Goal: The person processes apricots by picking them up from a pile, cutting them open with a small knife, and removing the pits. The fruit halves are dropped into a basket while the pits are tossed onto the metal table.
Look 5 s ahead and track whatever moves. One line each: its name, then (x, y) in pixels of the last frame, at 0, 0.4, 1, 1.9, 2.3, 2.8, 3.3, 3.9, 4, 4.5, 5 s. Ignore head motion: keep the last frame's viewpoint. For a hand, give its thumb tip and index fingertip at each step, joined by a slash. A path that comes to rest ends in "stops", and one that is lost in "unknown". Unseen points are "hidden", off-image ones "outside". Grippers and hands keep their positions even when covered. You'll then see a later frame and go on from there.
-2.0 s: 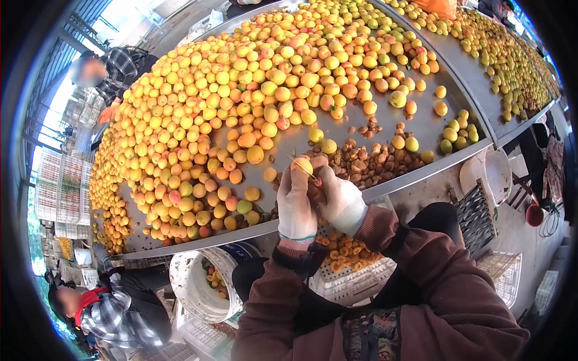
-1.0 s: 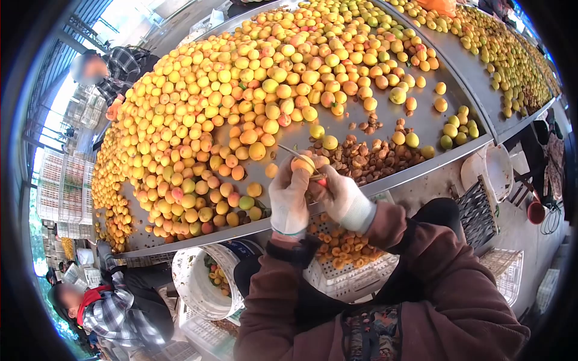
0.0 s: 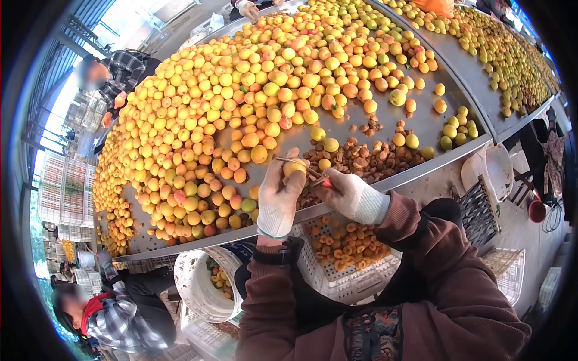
small curved knife with red handle: (309, 170) (313, 164) (313, 171) (305, 180) (328, 153) (313, 177) (361, 134) (383, 137) (383, 137) (360, 135) (343, 115)
yellow-orange apricot: (294, 169) (304, 163) (304, 166) (299, 174) (306, 179) (314, 185) (322, 191) (337, 193) (336, 193) (325, 186) (305, 174)
left hand: (299, 166)/(295, 155) (304, 161)/(306, 152) (304, 165)/(308, 159) (305, 178)/(304, 166) (319, 174)/(327, 173) (310, 176)/(320, 178) (311, 174)/(330, 176) (326, 185)/(343, 180) (324, 183)/(343, 179) (329, 185)/(322, 181) (293, 161)/(305, 167)
right hand: (317, 195)/(321, 184) (318, 185)/(323, 175) (317, 190)/(325, 180) (318, 194)/(319, 171) (325, 168)/(328, 169) (318, 184)/(327, 180) (342, 141)/(343, 160) (355, 132)/(358, 155) (352, 131)/(355, 155) (333, 128)/(337, 158) (325, 121)/(328, 139)

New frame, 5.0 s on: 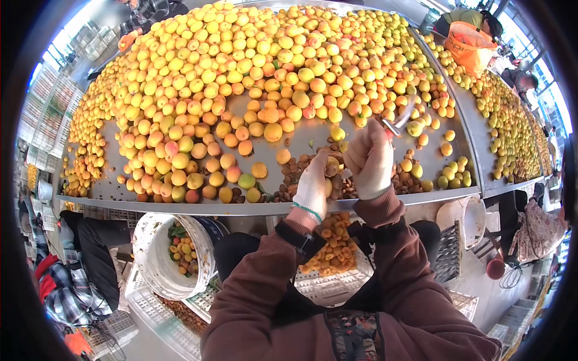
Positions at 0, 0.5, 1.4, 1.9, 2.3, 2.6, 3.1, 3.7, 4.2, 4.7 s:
small curved knife with red handle: (392, 126) (365, 135) (359, 166) (349, 172) (346, 172) (345, 170) (341, 174) (340, 170) (339, 170) (332, 175)
yellow-orange apricot: (331, 167) (344, 181) hidden hidden hidden hidden hidden hidden hidden hidden
small orange apricot: (283, 156) (283, 156) (333, 167) (330, 165) (331, 165) (334, 166) (336, 159) (328, 162) (331, 159) (327, 162)
left hand: (323, 150)/(334, 160) (353, 183)/(350, 186) (330, 177)/(341, 155) (333, 168)/(340, 157) (337, 164)/(341, 154) (341, 167)/(345, 155) (342, 156)/(350, 154) (321, 153)/(335, 160) (333, 154)/(340, 154) (318, 156)/(340, 162)
right hand: (373, 125)/(370, 142) (355, 145)/(362, 141) (361, 179)/(348, 183) (350, 185)/(343, 187) (347, 190)/(342, 189) (343, 188)/(339, 192) (341, 186)/(343, 183) (339, 185)/(339, 184) (338, 183)/(337, 181) (331, 186)/(340, 172)

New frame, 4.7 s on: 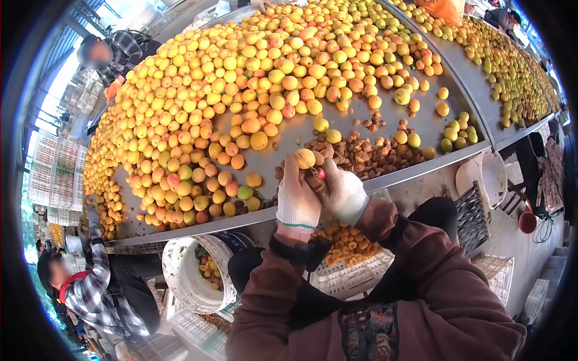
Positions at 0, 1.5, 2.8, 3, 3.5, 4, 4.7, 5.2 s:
small curved knife with red handle: (315, 170) (380, 117) (367, 102) (359, 104) (357, 126) (329, 157) (317, 175) (318, 175)
small orange apricot: (304, 159) (334, 182) (295, 153) (290, 149) hidden hidden hidden hidden
golden apricot: (254, 180) (254, 180) (254, 180) (254, 180) (277, 174) (311, 166) (300, 162) (303, 167)
left hand: (288, 157)/(315, 156) (317, 159)/(341, 172) (306, 146)/(311, 144) (299, 144)/(298, 141) (264, 184)/(252, 178) (312, 166)/(315, 152) (308, 170)/(296, 148) (311, 177)/(298, 153)
right hand: (316, 181)/(323, 164) (363, 124)/(358, 146) (346, 101)/(349, 125) (341, 109)/(346, 127) (351, 134)/(349, 144) (329, 170)/(321, 170) (320, 194)/(322, 195) (318, 190)/(326, 191)

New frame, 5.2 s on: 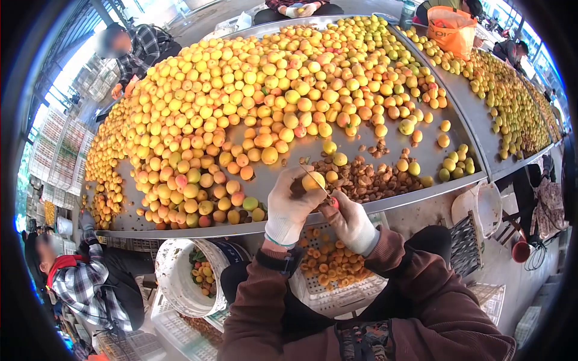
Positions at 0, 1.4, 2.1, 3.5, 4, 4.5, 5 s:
small curved knife with red handle: (325, 191) (325, 186) (329, 176) (324, 192) (349, 160) (337, 171) (331, 199)
golden apricot: (313, 182) (316, 175) (319, 171) (313, 179) (317, 182) (321, 184) (325, 186)
left hand: (320, 192)/(310, 169) (306, 170)/(321, 169) (323, 167)/(324, 159) (295, 169)/(321, 172) (337, 178)/(339, 173) (324, 177)/(333, 179) (315, 178)/(326, 176)
right hand: (325, 205)/(331, 208) (325, 194)/(333, 193) (327, 194)/(325, 192) (321, 201)/(332, 193) (343, 171)/(346, 175) (337, 185)/(345, 181) (330, 203)/(335, 195)

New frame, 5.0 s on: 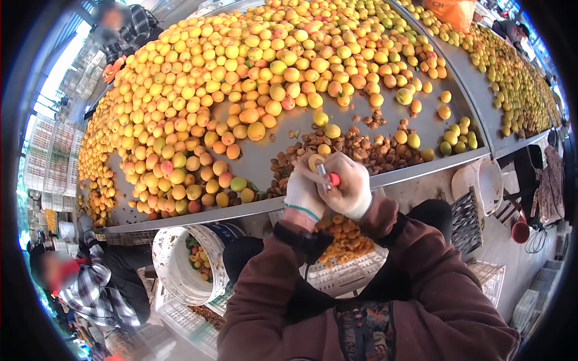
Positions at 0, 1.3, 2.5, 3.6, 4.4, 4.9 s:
small curved knife with red handle: (322, 177) (368, 149) (330, 135) (332, 136) (333, 154) (327, 156)
golden apricot: (316, 162) hidden (310, 149) hidden hidden hidden
greenish-yellow apricot: (332, 131) (332, 131) (332, 131) (318, 153) (316, 158) (310, 158)
left hand: (305, 153)/(317, 151) (351, 164)/(352, 157) (319, 149)/(317, 141) (303, 151)/(323, 150) (305, 158)/(319, 146) (308, 155)/(314, 149)
right hand: (322, 181)/(326, 173) (339, 146)/(339, 149) (324, 145)/(326, 142) (326, 162)/(322, 147) (336, 166)/(324, 168) (326, 167)/(311, 170)

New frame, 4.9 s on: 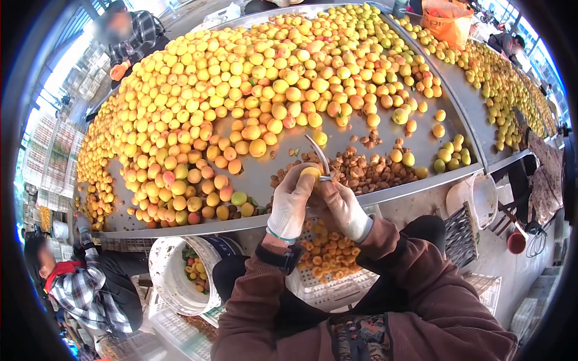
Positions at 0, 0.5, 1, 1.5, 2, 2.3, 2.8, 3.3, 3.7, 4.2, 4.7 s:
small curved knife with red handle: (326, 174) (319, 174) (314, 182) (316, 183) (317, 181) (318, 175) (315, 182) (318, 183) (322, 176) (325, 167) (342, 160)
greenish-yellow apricot: (310, 175) (300, 167) (306, 172) (311, 175) (309, 174) (309, 171) (305, 170) (291, 176) (306, 173) (324, 168) (322, 190)
left hand: (308, 173)/(314, 167) (293, 164)/(306, 155) (300, 170)/(308, 160) (298, 171)/(319, 171) (310, 174)/(312, 161) (312, 171)/(311, 158) (304, 166)/(310, 162) (297, 178)/(297, 162) (318, 185)/(326, 181) (315, 180)/(325, 177) (305, 173)/(324, 177)
right hand: (325, 184)/(311, 187) (320, 189)/(317, 192) (315, 195)/(313, 190) (317, 197)/(325, 187) (317, 193)/(318, 185) (319, 195)/(313, 186) (314, 197)/(315, 186) (316, 194)/(326, 183) (316, 195)/(325, 179) (322, 183)/(331, 183) (334, 176)/(335, 179)

